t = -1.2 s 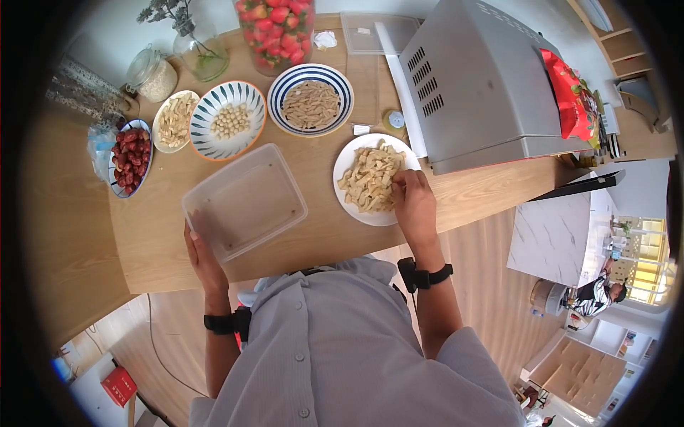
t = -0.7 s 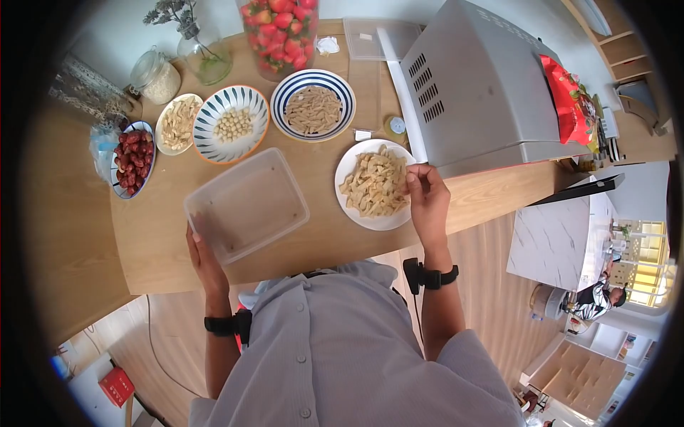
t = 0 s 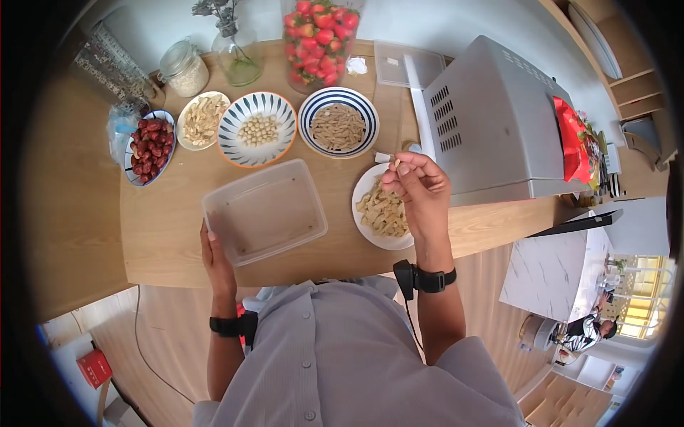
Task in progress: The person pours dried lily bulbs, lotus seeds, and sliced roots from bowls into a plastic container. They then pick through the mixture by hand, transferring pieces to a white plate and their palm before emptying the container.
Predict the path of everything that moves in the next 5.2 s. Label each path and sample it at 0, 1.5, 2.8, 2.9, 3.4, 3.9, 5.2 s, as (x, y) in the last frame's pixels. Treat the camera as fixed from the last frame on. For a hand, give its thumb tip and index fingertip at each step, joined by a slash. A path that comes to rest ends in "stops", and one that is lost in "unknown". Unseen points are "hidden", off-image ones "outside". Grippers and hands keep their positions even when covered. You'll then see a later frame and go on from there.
clear plastic container: (265, 212) hidden (273, 223) (272, 223) (273, 212) (269, 204) (282, 220)
small dried root slice: (397, 164) (398, 201) hidden hidden hidden hidden hidden
right hand: (403, 163)/(395, 153) (414, 199)/(400, 202) (328, 226)/(329, 201) (331, 225)/(331, 200) (338, 220)/(341, 192) (339, 217)/(344, 192) (338, 225)/(337, 206)

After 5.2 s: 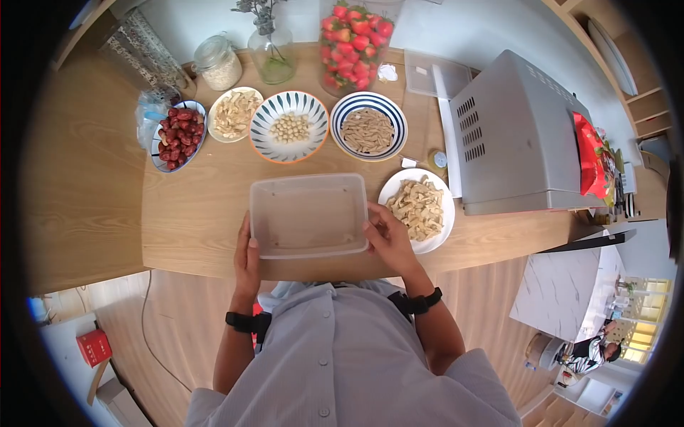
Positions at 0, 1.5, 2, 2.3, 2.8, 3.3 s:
clear plastic container: (309, 216) (310, 214) (318, 212) stops
left hand: (254, 234)/(253, 211) (257, 341)/(234, 332) (276, 349)/(253, 345) (269, 351)/(248, 351) (259, 346)/(243, 353) (250, 355)/(246, 359)

